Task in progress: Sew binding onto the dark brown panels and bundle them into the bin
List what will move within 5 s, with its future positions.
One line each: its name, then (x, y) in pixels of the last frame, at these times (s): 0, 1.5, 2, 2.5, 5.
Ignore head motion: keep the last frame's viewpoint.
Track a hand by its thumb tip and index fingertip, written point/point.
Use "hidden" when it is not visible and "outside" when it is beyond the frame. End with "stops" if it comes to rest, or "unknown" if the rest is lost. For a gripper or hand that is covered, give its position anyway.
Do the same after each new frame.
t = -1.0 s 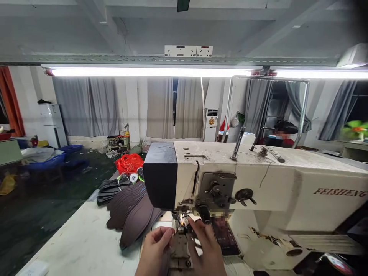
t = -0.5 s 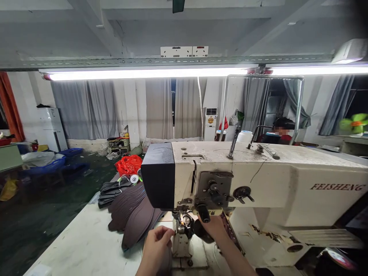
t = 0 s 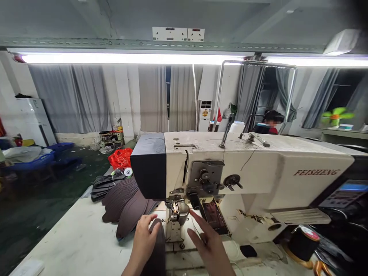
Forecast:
dark brown fabric panel: (156, 249) hidden hidden hidden (155, 264)
black thread snips: hidden (265, 210) (300, 190) (254, 206) (238, 194)
right hand: (191, 232)/(189, 217) (244, 193)/(252, 192) (258, 166)/(256, 166) (251, 200)/(242, 194) (224, 180)/(238, 181)

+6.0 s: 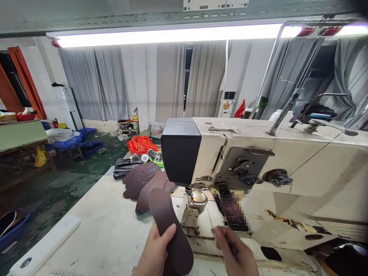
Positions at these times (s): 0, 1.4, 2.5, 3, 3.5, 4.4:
dark brown fabric panel: (171, 232) (188, 210) (189, 206) (190, 207) (188, 204) (187, 203)
black thread snips: hidden (235, 228) hidden hidden hidden (215, 217)
left hand: (176, 226)/(174, 218) (194, 205)/(190, 196) (190, 195)/(187, 190) (192, 195)/(188, 191) (194, 201)/(190, 192) (190, 207)/(187, 196)

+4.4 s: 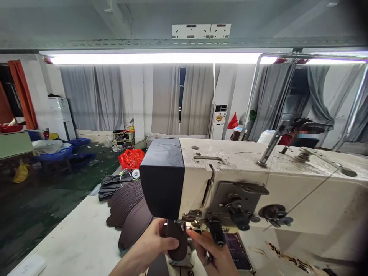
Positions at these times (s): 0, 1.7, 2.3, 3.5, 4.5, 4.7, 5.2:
dark brown fabric panel: (177, 238) (153, 224) (161, 229) (172, 258) (174, 237) (175, 229) (168, 221)
left hand: (178, 245)/(176, 227) (175, 228)/(169, 232) (169, 222)/(165, 226) unknown

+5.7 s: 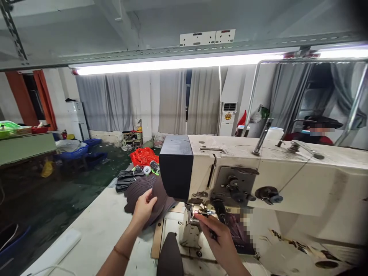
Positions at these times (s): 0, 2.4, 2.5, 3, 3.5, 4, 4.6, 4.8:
dark brown fabric panel: (170, 257) (182, 234) (182, 231) (183, 226) (189, 228) (187, 216) (162, 217) (174, 216)

